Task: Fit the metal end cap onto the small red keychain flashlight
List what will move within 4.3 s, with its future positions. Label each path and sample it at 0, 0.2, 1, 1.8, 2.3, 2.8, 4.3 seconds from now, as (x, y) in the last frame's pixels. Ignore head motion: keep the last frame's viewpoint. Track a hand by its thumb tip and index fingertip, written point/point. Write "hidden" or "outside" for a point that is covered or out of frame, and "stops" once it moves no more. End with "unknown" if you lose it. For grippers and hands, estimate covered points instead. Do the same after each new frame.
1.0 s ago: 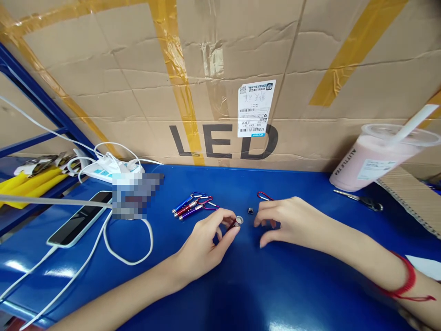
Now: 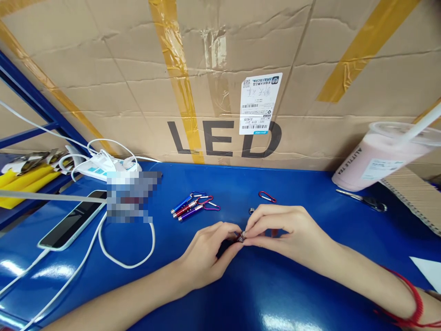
small metal end cap: (252, 211) (252, 212) (254, 218) (254, 217) (246, 216) (240, 221) (243, 240)
left hand: (239, 245)/(243, 237) (238, 243)/(242, 236) (237, 241)/(241, 235) (234, 235)/(237, 228) (232, 234)/(236, 228) (231, 235)/(238, 228) (231, 244)/(248, 232)
right hand: (248, 243)/(247, 241) (248, 239)/(245, 235) (255, 220)/(248, 218) (256, 219)/(256, 218) (246, 215)/(241, 215) (245, 220)/(242, 221) (242, 244)/(254, 264)

